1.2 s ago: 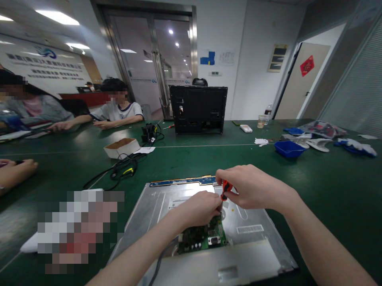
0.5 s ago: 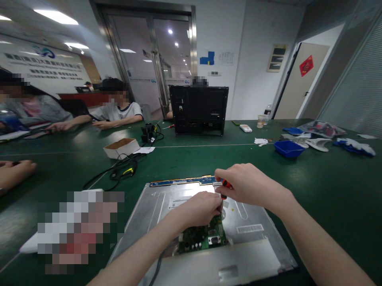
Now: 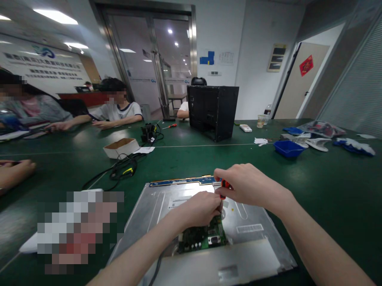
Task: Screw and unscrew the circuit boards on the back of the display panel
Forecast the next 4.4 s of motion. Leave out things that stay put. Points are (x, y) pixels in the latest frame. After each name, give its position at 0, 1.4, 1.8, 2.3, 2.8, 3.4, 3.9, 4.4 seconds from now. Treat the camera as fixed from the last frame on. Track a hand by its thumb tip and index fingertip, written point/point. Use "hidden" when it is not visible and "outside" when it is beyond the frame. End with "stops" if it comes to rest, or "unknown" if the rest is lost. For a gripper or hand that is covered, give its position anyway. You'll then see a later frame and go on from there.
orange and black screwdriver: (224, 191) (223, 191) (226, 187) (230, 183) (231, 181) (232, 182) (236, 187) (236, 188)
left hand: (215, 213)/(215, 216) (214, 213)/(214, 217) (214, 213)/(216, 213) (185, 198)/(188, 196) (187, 198)/(188, 202) (214, 232)/(221, 236) (223, 237)/(225, 242) (226, 239)/(225, 244)
right hand: (219, 191)/(218, 184) (220, 193)/(218, 185) (223, 185)/(222, 178) (226, 182)/(227, 176) (228, 181)/(229, 174) (229, 182)/(231, 175) (239, 174)/(242, 179) (236, 176)/(240, 181)

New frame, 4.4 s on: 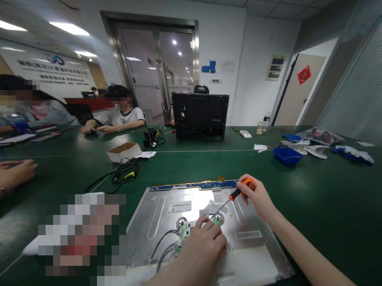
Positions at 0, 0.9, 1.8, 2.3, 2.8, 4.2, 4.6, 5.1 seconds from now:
orange and black screwdriver: (236, 194) (237, 193) (238, 218) (238, 221) (237, 223) (235, 226) (233, 223) (235, 223)
left hand: (226, 245)/(225, 250) (225, 248)/(225, 252) (224, 251)/(224, 254) stops
right hand: (236, 182)/(239, 186) (240, 182)/(242, 185) (234, 214)/(234, 197) (235, 220)/(233, 201) (229, 225)/(231, 209) (232, 229)/(231, 212) (235, 228)/(232, 205) (235, 231)/(230, 204)

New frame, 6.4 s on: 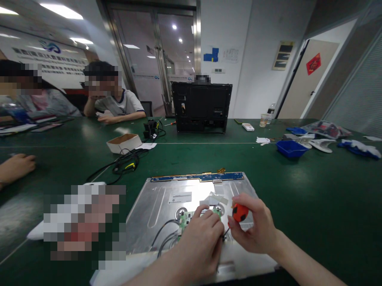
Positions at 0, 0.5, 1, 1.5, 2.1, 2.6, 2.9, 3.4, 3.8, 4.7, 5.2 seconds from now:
right hand: (233, 219)/(231, 203) (237, 219)/(229, 195) (235, 224)/(229, 202) (231, 220)/(229, 198) (233, 221)/(230, 201) (233, 216)/(231, 200) (239, 215)/(228, 194) (234, 219)/(226, 197) (231, 217)/(229, 202) (237, 222)/(226, 198) (234, 219)/(224, 199)

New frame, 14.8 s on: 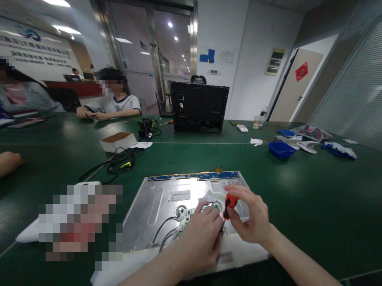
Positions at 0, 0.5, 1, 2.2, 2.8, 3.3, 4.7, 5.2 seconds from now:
right hand: (232, 209)/(229, 194) (233, 207)/(231, 195) (230, 208)/(238, 194) (218, 206)/(223, 206) (225, 209)/(220, 201) (231, 214)/(219, 208) (225, 208)/(226, 204) (226, 212)/(226, 204)

